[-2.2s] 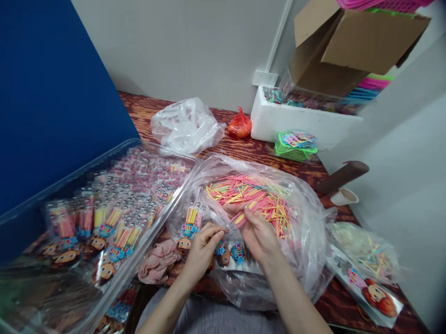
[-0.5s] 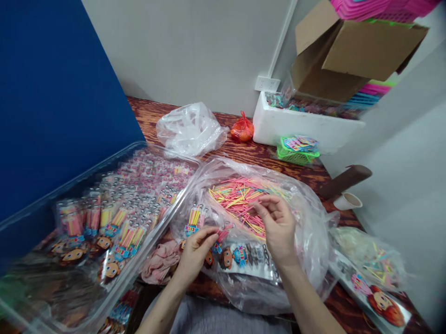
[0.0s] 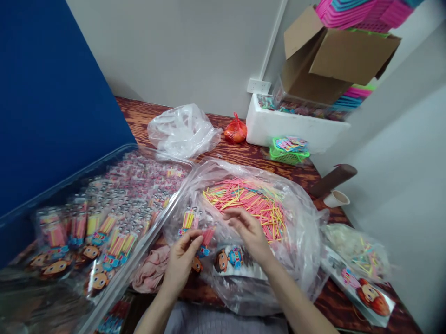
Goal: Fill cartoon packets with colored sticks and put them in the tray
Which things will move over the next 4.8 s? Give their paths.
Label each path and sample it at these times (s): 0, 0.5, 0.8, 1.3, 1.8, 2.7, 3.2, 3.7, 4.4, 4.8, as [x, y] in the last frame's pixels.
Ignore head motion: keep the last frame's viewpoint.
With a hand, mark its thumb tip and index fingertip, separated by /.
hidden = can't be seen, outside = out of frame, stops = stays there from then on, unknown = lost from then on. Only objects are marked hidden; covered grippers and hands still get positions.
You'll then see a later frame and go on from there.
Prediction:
cartoon packet: [203, 249] [189, 230] [189, 232] stops
cartoon packet: [242, 261] [242, 261] [242, 261] [242, 261] [242, 261] [242, 261] [242, 261] [241, 259] [238, 255] [233, 252]
bunch of colored sticks: [208, 238] [190, 218] [190, 220] stops
bunch of colored sticks: hidden hidden hidden [256, 200] [247, 257] [253, 253] [264, 254] [265, 253] [282, 221] [257, 221]
left hand: [201, 237]/[203, 233] [193, 226]/[181, 210] [192, 227]/[184, 211] [200, 235]/[190, 214] [243, 234]/[248, 221] [237, 255]/[246, 246] [244, 251]/[243, 253] [237, 242]/[239, 247] [233, 238]/[238, 239] [231, 240]/[235, 240]
right hand: [231, 216]/[225, 211] [254, 202]/[250, 204] [257, 200]/[251, 201] [257, 202]/[259, 206] [242, 250]/[240, 254] [247, 251]/[242, 255] [256, 249]/[249, 253] [257, 250]/[249, 253] [278, 218]/[273, 217] [256, 215]/[250, 216]

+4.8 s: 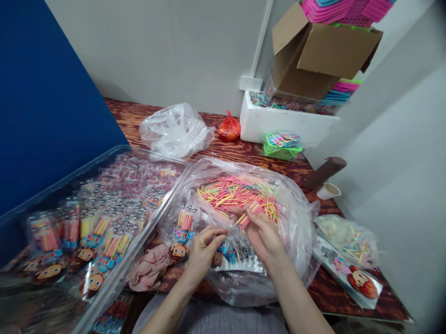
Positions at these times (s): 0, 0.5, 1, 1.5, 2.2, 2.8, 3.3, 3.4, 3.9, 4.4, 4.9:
cartoon packet: [227, 247] [217, 246] [186, 231] [186, 230] [184, 234] stops
cartoon packet: hidden [245, 254] [245, 254] [245, 254] [245, 254] [245, 254] [245, 254] [245, 254] [245, 254] [234, 247] [212, 242]
bunch of colored sticks: [248, 215] [215, 233] [188, 221] stops
bunch of colored sticks: hidden hidden hidden [247, 194] [243, 230] [251, 238] [259, 239] [260, 239] [262, 240] [264, 233] [261, 234]
left hand: [225, 235]/[228, 235] [215, 236]/[216, 229] [186, 224]/[183, 216] [185, 225]/[180, 212] [243, 235]/[243, 211] [234, 249]/[243, 235] [238, 241]/[238, 247] [238, 241]/[239, 246] [242, 244]/[242, 245] [227, 235]/[237, 231] [220, 225]/[223, 227]
right hand: [247, 209]/[241, 211] [222, 229]/[215, 229] unknown

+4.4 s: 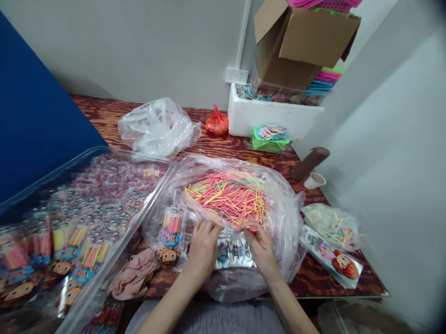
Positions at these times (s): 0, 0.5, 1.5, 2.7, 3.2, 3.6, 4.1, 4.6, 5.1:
cartoon packet: [220, 246] [195, 243] [197, 246] [172, 238] [175, 233] stops
bunch of colored sticks: [251, 228] [248, 229] [226, 206] [175, 225] stops
bunch of colored sticks: hidden hidden hidden hidden hidden hidden [237, 194] [234, 208] [232, 217]
left hand: [215, 233]/[225, 228] [206, 224]/[209, 225] [208, 230]/[211, 229] [166, 223]/[163, 224] [169, 223]/[160, 211] [166, 226]/[160, 213] [178, 226]/[177, 214] [198, 222]/[197, 206] [224, 233]/[223, 215]
right hand: [245, 229]/[240, 231] [242, 230]/[237, 232] [224, 201]/[222, 199] [242, 200]/[236, 201] [230, 194]/[225, 194] [232, 193]/[228, 193] [236, 195]/[237, 199] [232, 211]/[233, 216] [231, 222]/[234, 227]

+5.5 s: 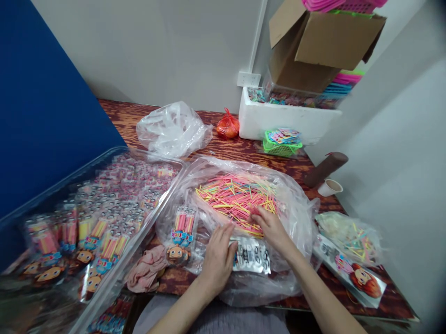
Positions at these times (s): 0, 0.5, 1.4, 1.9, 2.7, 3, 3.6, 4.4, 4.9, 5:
cartoon packet: [241, 255] [241, 255] [241, 255] [233, 251] [209, 246] [209, 248] [195, 246] [180, 228] stops
bunch of colored sticks: [254, 214] [247, 241] [257, 236] [260, 235] [249, 208] [237, 215] [200, 233] [179, 219] stops
left hand: [233, 243]/[236, 228] [237, 247]/[241, 229] [237, 242]/[240, 244] [223, 233]/[229, 233] [218, 233]/[223, 232] [216, 233]/[221, 235] [194, 234]/[197, 229] [184, 223]/[178, 208] [187, 223]/[184, 209] [192, 223]/[190, 210]
right hand: [252, 217]/[249, 221] [243, 243]/[236, 240] [252, 235]/[245, 238] [255, 235]/[248, 237] [250, 202]/[246, 203] [236, 207]/[232, 209] [221, 227]/[215, 220] [239, 196]/[235, 198] [241, 198]/[237, 198] [243, 196]/[239, 198]

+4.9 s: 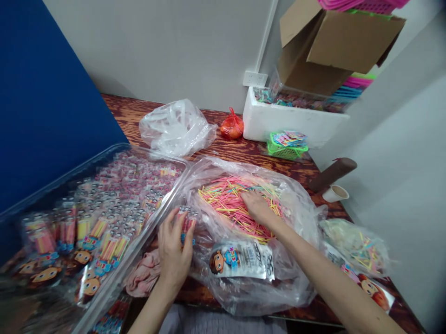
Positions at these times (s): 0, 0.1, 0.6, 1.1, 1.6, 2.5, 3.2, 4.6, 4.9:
cartoon packet: [242, 261] [242, 261] [242, 261] [242, 261] [242, 261] [242, 261] [238, 256] [219, 253] [200, 245]
bunch of colored sticks: hidden hidden [252, 201] [246, 217] [246, 240] [258, 245] [264, 245] [233, 231] [205, 232]
left hand: [191, 227]/[188, 213] [195, 227]/[194, 213] [220, 233]/[224, 221] [228, 224]/[228, 208] [240, 245]/[242, 220] [239, 249]/[242, 250] [233, 246]/[237, 245] [221, 238]/[227, 237] [195, 233]/[199, 229]
right hand: [245, 201]/[241, 202] [247, 200]/[243, 201] [251, 203]/[250, 205] [244, 219]/[243, 223] [238, 243]/[236, 245] [253, 244]/[245, 243] [258, 244]/[251, 243] [237, 226]/[231, 216] [231, 227]/[226, 213]

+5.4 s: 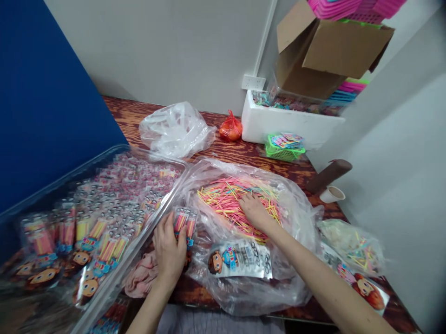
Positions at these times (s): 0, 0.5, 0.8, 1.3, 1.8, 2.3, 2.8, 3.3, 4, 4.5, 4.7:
cartoon packet: [240, 261] [240, 261] [240, 261] [240, 261] [240, 261] [240, 261] [240, 261] [241, 259] [224, 252] [219, 252] [219, 253]
bunch of colored sticks: hidden [246, 200] [234, 213] [240, 221] [248, 218] [253, 230] [251, 230] [258, 232] [261, 230] [256, 229] [254, 231]
left hand: [183, 226]/[175, 212] [203, 224]/[202, 210] [226, 210]/[224, 196] [241, 218]/[244, 207] [231, 222]/[232, 210] [256, 240]/[257, 217] [238, 256]/[237, 246] [233, 243]/[235, 246] [220, 230]/[222, 232] [220, 233]/[222, 231] [222, 235]/[222, 238]
right hand: [244, 206]/[239, 206] [245, 200]/[244, 205] [235, 212]/[235, 218] [236, 223]/[233, 228] [245, 216]/[242, 216] [244, 226]/[239, 221] [247, 227]/[240, 227] [250, 228]/[243, 228] [254, 228]/[246, 228] [250, 229]/[244, 228] [246, 231]/[240, 230]

